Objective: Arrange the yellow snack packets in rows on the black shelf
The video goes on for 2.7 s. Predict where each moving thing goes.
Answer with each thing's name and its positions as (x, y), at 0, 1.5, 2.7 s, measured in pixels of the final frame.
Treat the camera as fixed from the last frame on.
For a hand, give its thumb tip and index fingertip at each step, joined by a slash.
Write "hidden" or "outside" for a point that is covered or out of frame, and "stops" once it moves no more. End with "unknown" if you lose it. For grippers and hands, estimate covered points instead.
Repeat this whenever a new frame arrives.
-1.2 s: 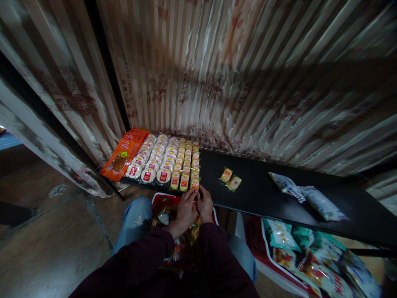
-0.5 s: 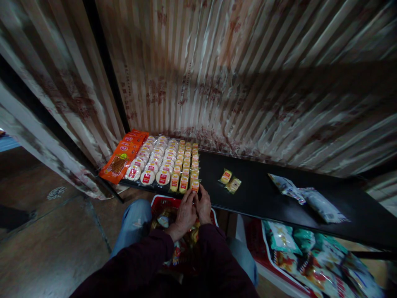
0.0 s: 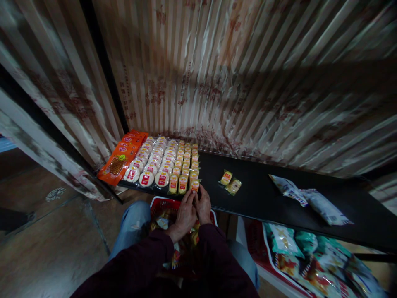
left hand: (192, 209)/(197, 193) (195, 204)/(198, 196) (191, 197)/(199, 187)
right hand: (196, 192)/(197, 185) (205, 180)/(204, 175) (204, 163)/(199, 161)

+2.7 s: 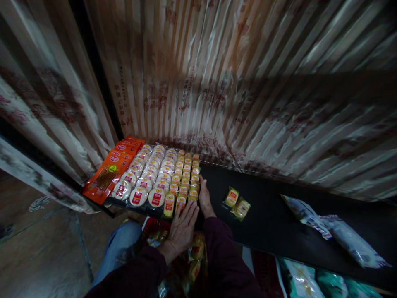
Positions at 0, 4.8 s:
left hand: (189, 221)/(199, 209) (179, 285)/(183, 292)
right hand: (205, 179)/(199, 175) (214, 285)/(209, 281)

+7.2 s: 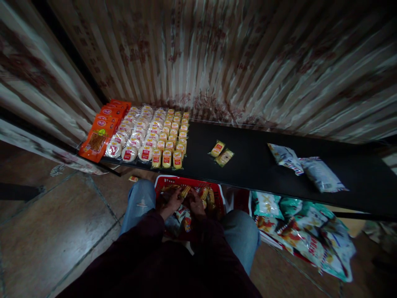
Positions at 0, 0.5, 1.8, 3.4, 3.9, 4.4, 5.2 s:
right hand: (189, 198)/(188, 189) (188, 199)/(184, 193) (189, 202)/(189, 195) (190, 207)/(186, 200) stops

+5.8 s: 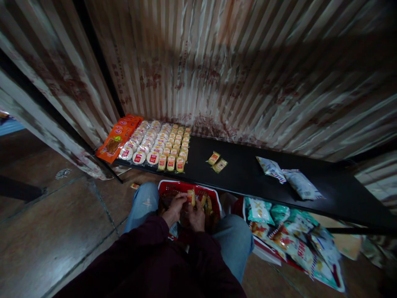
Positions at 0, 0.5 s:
right hand: (190, 203)/(193, 198) (198, 199)/(197, 196)

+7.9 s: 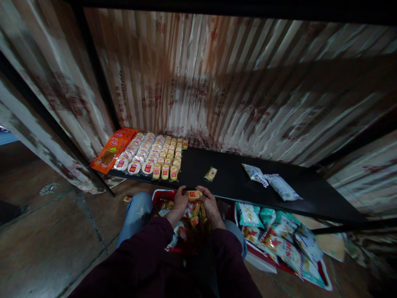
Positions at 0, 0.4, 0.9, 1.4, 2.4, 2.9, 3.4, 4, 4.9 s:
yellow snack packet with red label: (194, 195) (192, 189) (191, 188) (191, 189) (189, 191) (188, 193) (188, 194) (190, 186) (193, 182)
left hand: (187, 193)/(187, 188) (189, 194)/(190, 191) (190, 195)/(190, 191) (191, 197)/(190, 192) (190, 195)/(190, 195) (189, 196)/(188, 197) unknown

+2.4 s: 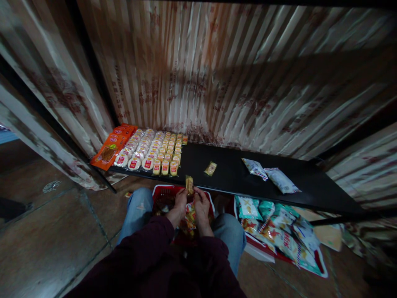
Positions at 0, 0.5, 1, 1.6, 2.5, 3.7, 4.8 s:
yellow snack packet with red label: (189, 185) (188, 187) (188, 188) (190, 181) (193, 176) (193, 161) (191, 147)

